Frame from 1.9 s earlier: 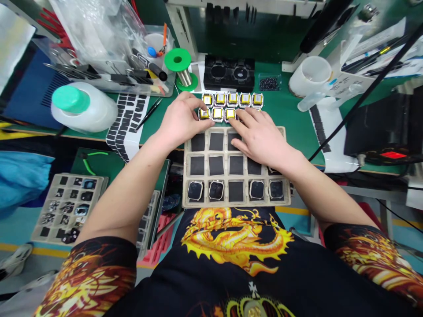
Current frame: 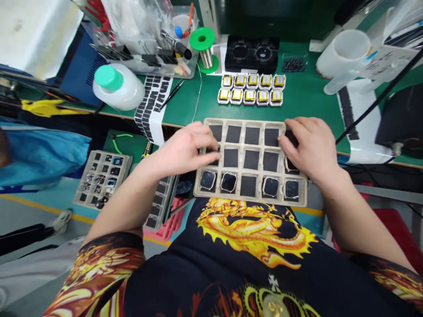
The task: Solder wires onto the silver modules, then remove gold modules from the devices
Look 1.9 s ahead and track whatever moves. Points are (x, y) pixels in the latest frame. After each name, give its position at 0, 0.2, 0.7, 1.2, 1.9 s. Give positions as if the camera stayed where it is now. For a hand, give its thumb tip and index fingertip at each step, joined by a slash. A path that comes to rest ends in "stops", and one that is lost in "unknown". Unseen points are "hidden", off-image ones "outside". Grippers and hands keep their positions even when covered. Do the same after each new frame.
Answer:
square watch module with gold back: (208, 180) (208, 178) (208, 156) (208, 133) (218, 113)
left hand: (220, 153)/(217, 152) (210, 185)/(214, 175) (204, 184)/(215, 182) (204, 125)/(211, 123) (218, 103)/(226, 104)

